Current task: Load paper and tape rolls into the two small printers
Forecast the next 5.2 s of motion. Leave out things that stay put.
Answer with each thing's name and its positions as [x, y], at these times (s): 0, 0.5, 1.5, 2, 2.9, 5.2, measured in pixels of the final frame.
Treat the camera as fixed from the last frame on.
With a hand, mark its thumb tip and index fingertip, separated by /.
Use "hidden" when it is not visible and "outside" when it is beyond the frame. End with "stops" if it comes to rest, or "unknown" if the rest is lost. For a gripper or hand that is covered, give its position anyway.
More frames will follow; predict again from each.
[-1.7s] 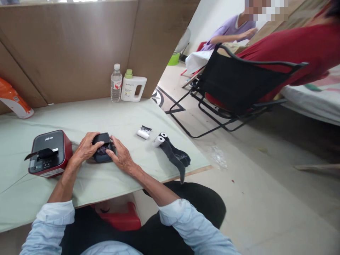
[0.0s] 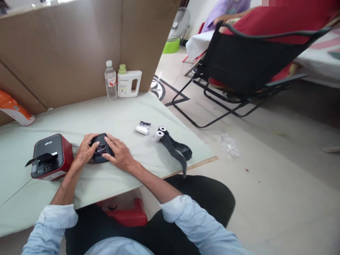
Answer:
small dark grey printer: [100, 148] [100, 148] [101, 145] [102, 145] [103, 142] [121, 130]
left hand: [98, 141]/[99, 135] [95, 144]/[94, 134] [100, 153]/[96, 134] [98, 147]/[98, 136] [102, 150]/[98, 133] [125, 139]/[119, 123]
right hand: [102, 154]/[103, 137] [102, 155]/[105, 136] [104, 158]/[106, 136] [104, 158]/[106, 136] [105, 155]/[107, 134] [122, 139]/[124, 125]

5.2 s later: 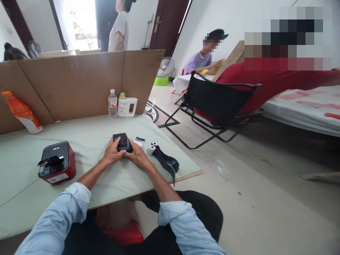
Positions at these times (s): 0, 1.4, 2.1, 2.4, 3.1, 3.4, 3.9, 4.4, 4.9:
red and black printer: [57, 162] [59, 164] [91, 159] [92, 161] stops
left hand: [125, 151]/[121, 137] [51, 174]/[52, 164] [89, 172]/[84, 158] [90, 175]/[84, 159] [82, 178]/[79, 163] [82, 179]/[81, 169] stops
right hand: [123, 151]/[125, 139] [60, 182]/[62, 160] [95, 176]/[97, 156] [95, 179]/[96, 158] [97, 177]/[100, 153] [97, 177]/[101, 154] stops

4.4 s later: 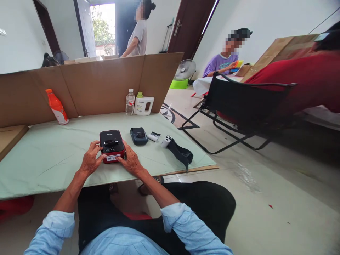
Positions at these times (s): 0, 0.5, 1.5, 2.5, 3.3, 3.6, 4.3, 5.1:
red and black printer: [112, 145] [112, 147] [111, 144] [111, 131] stops
black tape roll: hidden hidden [110, 145] [118, 125] [179, 127] [187, 125] [176, 133] [165, 139]
left hand: [105, 155]/[105, 150] [104, 154]/[104, 150] [105, 149]/[105, 145] [115, 134]/[116, 132] [173, 125]/[179, 126] [181, 122]/[186, 123] [166, 139]/[177, 130] [157, 141]/[170, 135]
right hand: [116, 157]/[121, 139] [116, 156]/[123, 139] [114, 153]/[114, 139] [125, 121]/[129, 128] [196, 148]/[193, 151] [207, 141]/[203, 143] [194, 147]/[191, 148] [183, 154]/[181, 157]

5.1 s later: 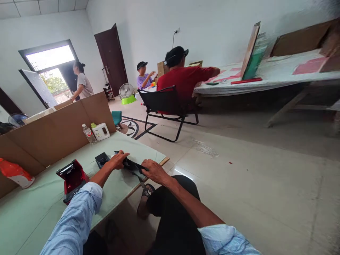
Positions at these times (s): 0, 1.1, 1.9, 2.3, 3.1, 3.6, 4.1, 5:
red and black printer: [74, 181] [74, 181] [74, 181] [74, 181] [74, 181] [74, 181] [77, 191] [74, 195]
paper roll with black strip: hidden [116, 170] [101, 186] [78, 191] [81, 194] [82, 193] [80, 197] [81, 204]
left hand: [121, 166]/[130, 155] [113, 172]/[117, 168] [98, 188]/[105, 185] [75, 191]/[80, 186] [74, 194]/[79, 192] [76, 193]/[81, 191] [64, 187]/[68, 181] [70, 206]/[71, 190]
right hand: [143, 169]/[144, 173] [138, 178]/[134, 173] [110, 187]/[105, 186] [84, 192]/[80, 188] [85, 188]/[81, 191] [86, 188]/[82, 190] [86, 190]/[78, 191] [89, 202]/[80, 203]

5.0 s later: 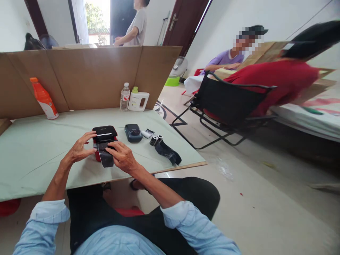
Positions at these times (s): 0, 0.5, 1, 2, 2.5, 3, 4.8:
left hand: [95, 149]/[98, 136] [98, 154]/[99, 141] [99, 154]/[100, 141] [103, 156]/[98, 139] [102, 156]/[99, 140] [103, 155]/[99, 138] [91, 151]/[93, 135]
right hand: [112, 154]/[104, 151] [113, 153]/[112, 135] [113, 153]/[113, 138] [108, 157]/[114, 139] [108, 159]/[114, 140] [107, 158]/[114, 139] [119, 157]/[119, 142]

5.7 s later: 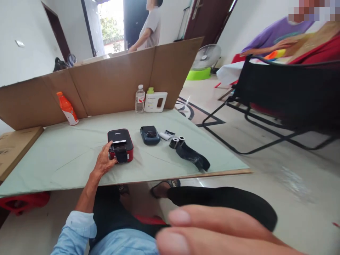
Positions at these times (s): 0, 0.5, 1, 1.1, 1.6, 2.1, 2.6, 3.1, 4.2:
red and black printer: [121, 145] [123, 142] [122, 142] [122, 142] [119, 144] [100, 139] stops
paper roll with black strip: [121, 154] [121, 154] [121, 154] [121, 154] [120, 153] [99, 148] stops
left hand: [116, 159]/[112, 141] [117, 155]/[112, 138] [117, 154]/[112, 138] [117, 155]/[112, 139] [117, 157]/[110, 140] [99, 151]/[91, 136] [98, 150]/[90, 137] [98, 149]/[91, 137] [127, 153]/[129, 146]

